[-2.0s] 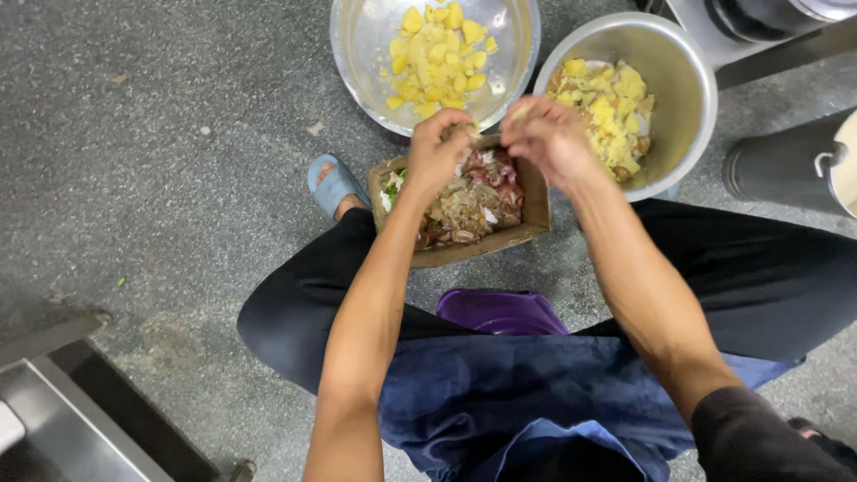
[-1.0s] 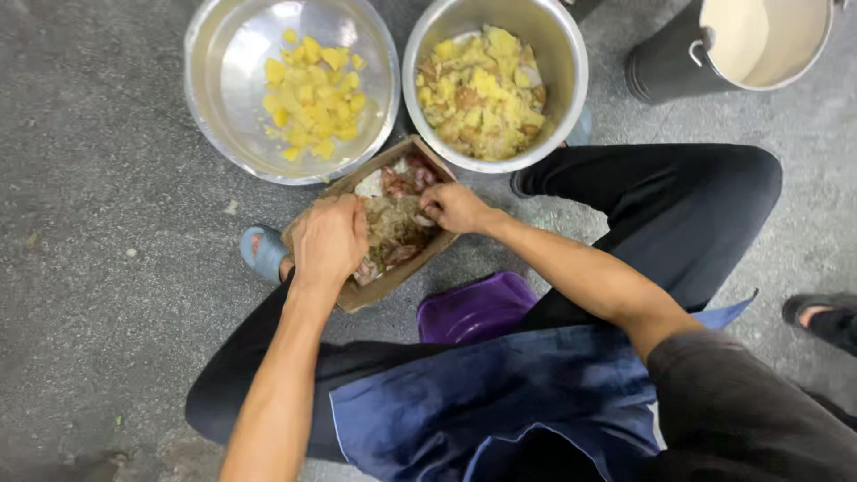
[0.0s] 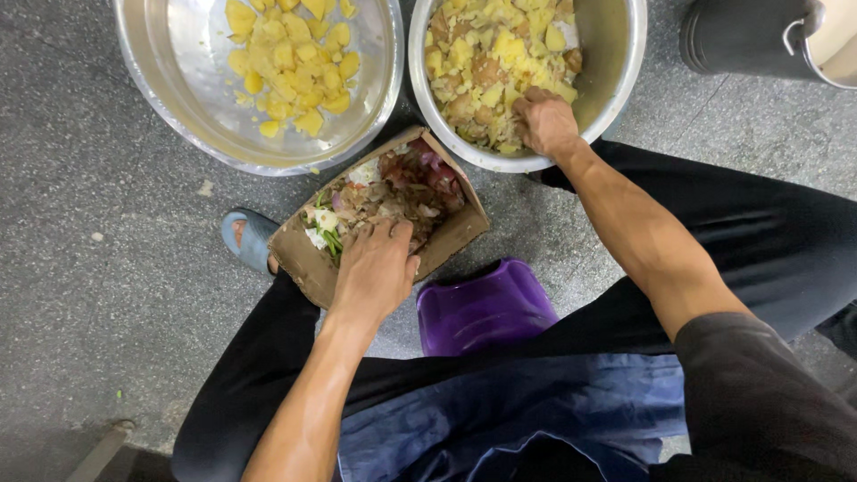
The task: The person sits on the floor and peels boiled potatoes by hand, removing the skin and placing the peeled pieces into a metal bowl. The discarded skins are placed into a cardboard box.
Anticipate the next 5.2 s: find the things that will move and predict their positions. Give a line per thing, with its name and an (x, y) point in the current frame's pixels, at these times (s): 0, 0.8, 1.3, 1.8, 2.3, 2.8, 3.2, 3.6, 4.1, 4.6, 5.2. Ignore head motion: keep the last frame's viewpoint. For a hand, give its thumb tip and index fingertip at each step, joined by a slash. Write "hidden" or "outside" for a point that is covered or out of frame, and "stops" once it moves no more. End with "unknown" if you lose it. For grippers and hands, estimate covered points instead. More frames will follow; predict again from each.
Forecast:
small boiled potato piece with skin: hidden (500, 143) (410, 235) (401, 241) (398, 245) (388, 255) hidden hidden hidden hidden hidden
left hand: (413, 262)/(405, 233) (425, 253)/(415, 222) (398, 241)/(394, 235) (382, 248)/(380, 241) (375, 251)/(376, 240) (363, 259)/(362, 252) (367, 288)/(365, 285) (384, 284)/(390, 275) (389, 275)/(386, 251) (405, 273)/(402, 254) (426, 257)/(418, 235)
right hand: (521, 130)/(519, 116) (501, 142)/(494, 136) (420, 235)/(416, 231) (411, 242)/(404, 234) (400, 233)/(400, 229) (401, 235)/(408, 233) (349, 135)/(354, 133) (387, 97)/(386, 95) (549, 128)/(545, 129) (491, 146)/(510, 134) (472, 205)/(464, 176)

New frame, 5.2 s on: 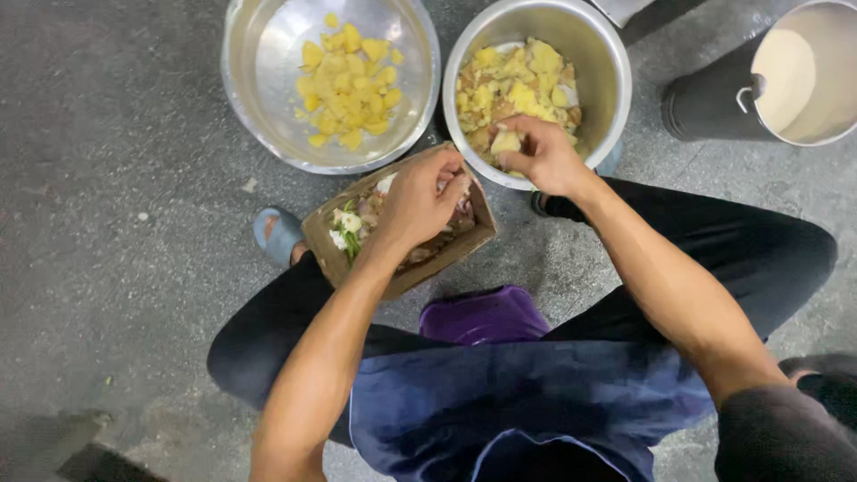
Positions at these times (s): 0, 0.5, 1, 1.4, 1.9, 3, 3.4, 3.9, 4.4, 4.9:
boiled potato chunk: (505, 142) (447, 210) (444, 227) (460, 208) (472, 204) (461, 209) (461, 209) (458, 211) hidden hidden
left hand: (467, 178)/(461, 161) (434, 211)/(431, 209) (429, 217)/(427, 218) (420, 211)/(420, 211) (415, 230)/(411, 229) (453, 225)/(443, 223) (441, 227)/(435, 222) (459, 236)/(454, 234) (430, 263)/(422, 238) (443, 261)/(422, 235)
right hand: (502, 158)/(497, 134) (449, 230)/(438, 186) (445, 220)/(429, 207) (471, 213)/(454, 186) (488, 195)/(470, 177) (467, 198)/(452, 184) (474, 191)/(456, 182) (468, 194)/(450, 184) (427, 84)/(426, 76) (455, 210)/(450, 192)

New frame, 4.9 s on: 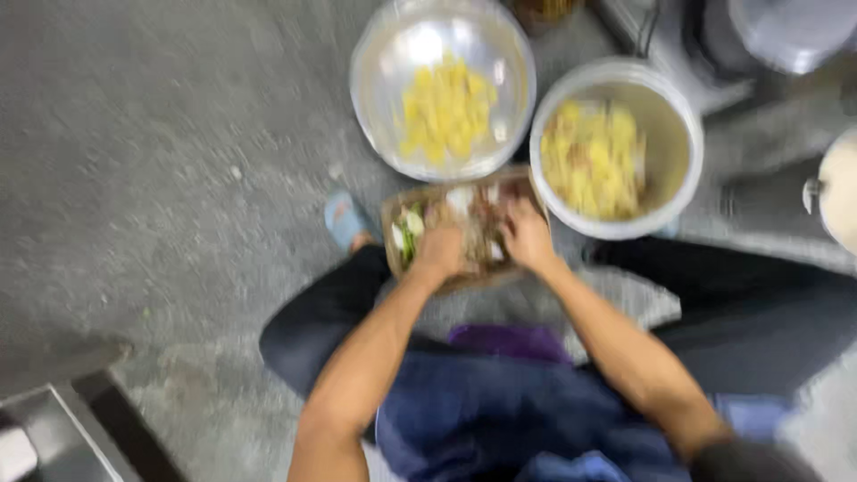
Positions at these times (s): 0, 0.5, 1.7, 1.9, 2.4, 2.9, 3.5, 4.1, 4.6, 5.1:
left hand: (473, 267)/(459, 240) (454, 246)/(446, 211) (470, 262)/(468, 232) (477, 266)/(475, 234) (479, 268)/(477, 240) (475, 265)/(472, 239) (474, 265)/(471, 239) (471, 267)/(474, 236) (469, 268)/(469, 239) (457, 264)/(457, 228)
right hand: (498, 222)/(498, 205) (525, 197)/(523, 176) (600, 202)/(604, 172) (604, 189)/(600, 179) (665, 202)/(632, 153) (711, 204)/(651, 165) (719, 169)/(689, 151) (717, 171)/(687, 152) (720, 161)/(694, 145) (681, 153)/(670, 145)

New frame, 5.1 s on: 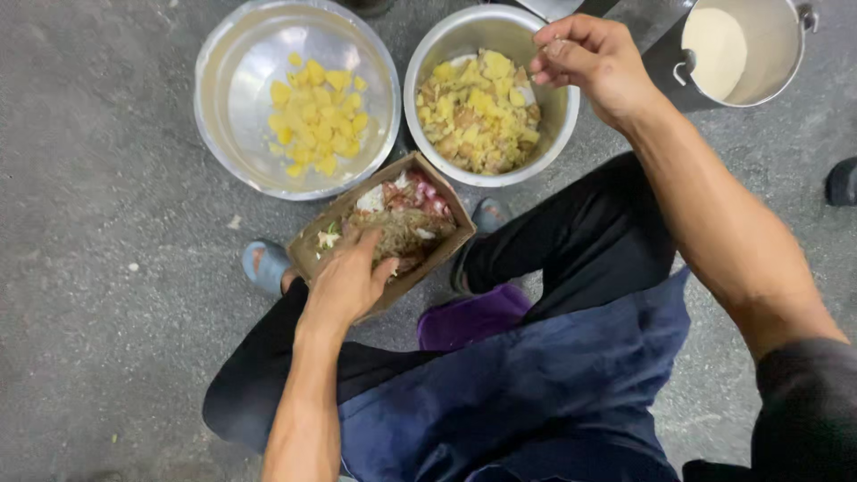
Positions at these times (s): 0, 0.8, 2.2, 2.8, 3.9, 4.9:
cardboard box of peelings: (383, 234) (399, 186) (426, 229) stops
crumbly boiled potato piece: hidden hidden hidden hidden (539, 127) (449, 213)
left hand: (392, 261)/(377, 225) (363, 231)/(355, 192) (288, 153)/(294, 133) (391, 131)/(401, 112) (395, 145)/(405, 133) (440, 203)/(442, 195)
right hand: (555, 47)/(543, 42) (432, 118)/(431, 99) (562, 169)/(561, 165) (505, 141)/(505, 132) (539, 132)/(542, 120) (460, 211)/(448, 203)

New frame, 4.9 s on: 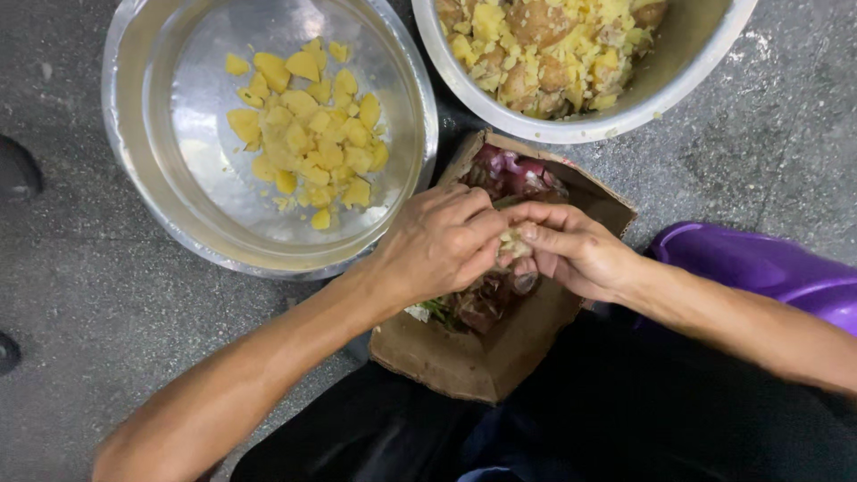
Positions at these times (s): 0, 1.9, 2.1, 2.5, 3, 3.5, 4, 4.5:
boiled potato wedge: hidden hidden hidden hidden (579, 51) (527, 170) (481, 203) (477, 203)
left hand: (494, 242)/(492, 230) (456, 299)/(477, 290) (458, 301)/(479, 284) (480, 299)/(500, 279) (468, 274)/(483, 256) (468, 222)/(475, 189) (458, 224)/(451, 205) (453, 223)/(446, 215)
right hand: (525, 232)/(498, 222) outside (600, 44)/(587, 43) (539, 106)/(565, 77) (587, 72)/(581, 32) (555, 168)/(504, 140) (502, 219)/(479, 183) (496, 217)/(474, 184)

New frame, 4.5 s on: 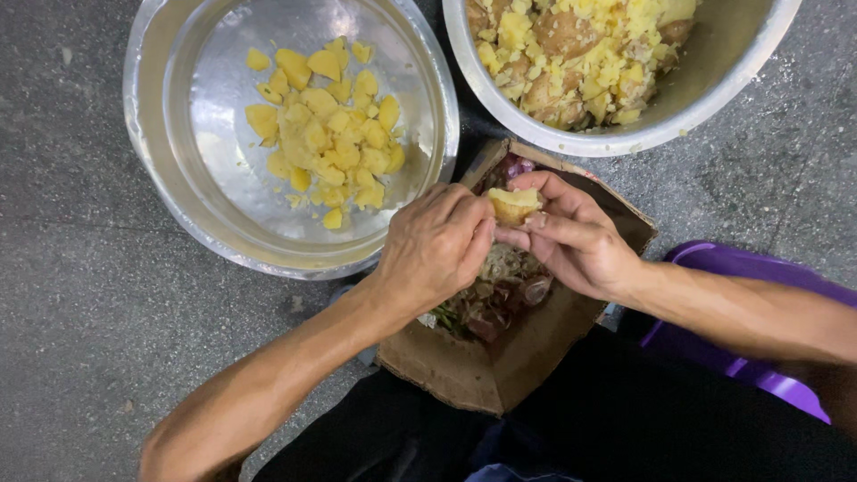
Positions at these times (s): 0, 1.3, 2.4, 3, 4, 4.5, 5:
boiled potato wedge: (514, 205) (528, 219) (519, 230) (513, 230) (520, 225) (518, 226) (513, 230)
left hand: (488, 223)/(482, 215) (498, 267)/(500, 251) (510, 256)/(505, 228) (500, 256)/(486, 246) (487, 281)/(495, 272) (511, 256)/(511, 228) (504, 258)/(495, 240)
right hand: (533, 220)/(511, 185) (536, 225)/(514, 196) (536, 205)/(501, 205) (518, 231)/(491, 207) (535, 200)/(509, 197) (531, 206)/(516, 200) (522, 211)/(494, 209)

